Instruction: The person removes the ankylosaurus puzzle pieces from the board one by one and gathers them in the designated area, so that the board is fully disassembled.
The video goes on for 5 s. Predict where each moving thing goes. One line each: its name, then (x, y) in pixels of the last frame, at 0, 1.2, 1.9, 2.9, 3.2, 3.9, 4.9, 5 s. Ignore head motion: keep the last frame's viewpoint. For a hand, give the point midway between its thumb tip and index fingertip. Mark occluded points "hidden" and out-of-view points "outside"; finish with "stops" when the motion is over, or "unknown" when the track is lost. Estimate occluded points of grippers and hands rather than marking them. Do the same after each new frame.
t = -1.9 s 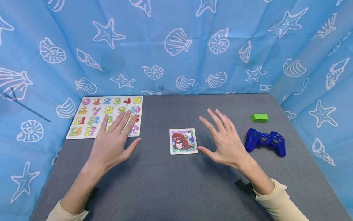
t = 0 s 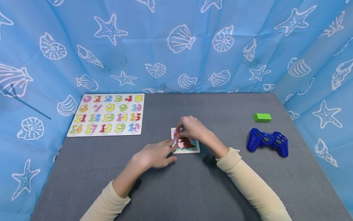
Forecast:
purple and red-brown corner puzzle piece: (177, 134) (177, 134) (178, 134) (177, 134) (178, 133) (204, 125) stops
right hand: (180, 134) (181, 134) (180, 134) (180, 134) (181, 133) (207, 124) stops

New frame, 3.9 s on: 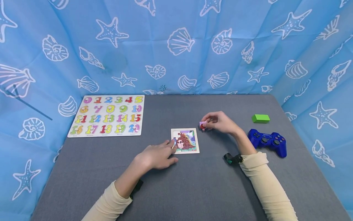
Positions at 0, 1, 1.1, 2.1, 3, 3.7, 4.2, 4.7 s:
purple and brown edge puzzle piece: (185, 134) (185, 134) (185, 134) (184, 133) (186, 131) (208, 125) (214, 125) (213, 126)
right hand: (206, 124) (206, 125) (205, 126) (183, 135) (185, 134) (208, 125) (216, 126) (216, 125)

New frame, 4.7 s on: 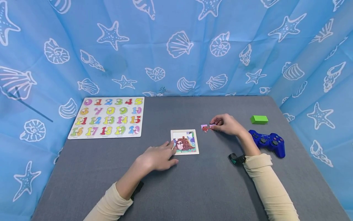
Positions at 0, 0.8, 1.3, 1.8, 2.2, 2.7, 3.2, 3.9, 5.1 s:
purple and white corner puzzle piece: (190, 135) (190, 135) (190, 136) (191, 134) (191, 134) (204, 129) (219, 126) (221, 127) hidden
right hand: (215, 126) (204, 130) (192, 137) (192, 138) (193, 134) (207, 129) (222, 125) (225, 126) (201, 130)

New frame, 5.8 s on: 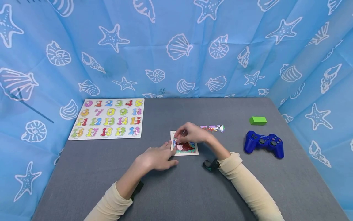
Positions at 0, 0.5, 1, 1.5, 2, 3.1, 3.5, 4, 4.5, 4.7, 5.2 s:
dinosaur face puzzle piece: (176, 143) (177, 143) (178, 142) (192, 138) (205, 137) hidden hidden hidden hidden hidden hidden
right hand: (180, 140) (179, 142) (181, 141) (195, 138) (208, 136) (200, 136) (192, 139) (187, 142) stops

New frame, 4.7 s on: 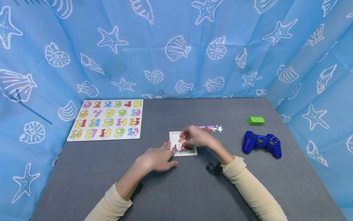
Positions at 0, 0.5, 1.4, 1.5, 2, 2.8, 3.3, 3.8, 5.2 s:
red-brown dinosaur body puzzle piece: (183, 141) (184, 139) (200, 138) (203, 138) (213, 137) (212, 137) hidden hidden hidden
right hand: (185, 143) (185, 143) (204, 136) (207, 136) (216, 135) (213, 133) (204, 136) (193, 142) (197, 143)

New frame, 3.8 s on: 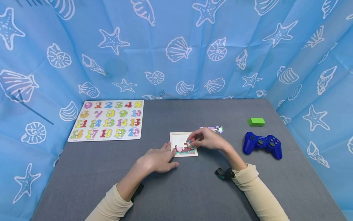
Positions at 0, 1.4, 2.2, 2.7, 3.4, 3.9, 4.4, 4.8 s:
blue and brown edge puzzle piece: (190, 143) (195, 141) (221, 136) (221, 137) hidden hidden (222, 138) (222, 138)
right hand: (193, 143) (197, 143) (223, 139) (223, 137) (210, 140) (193, 144) (181, 150) (180, 150)

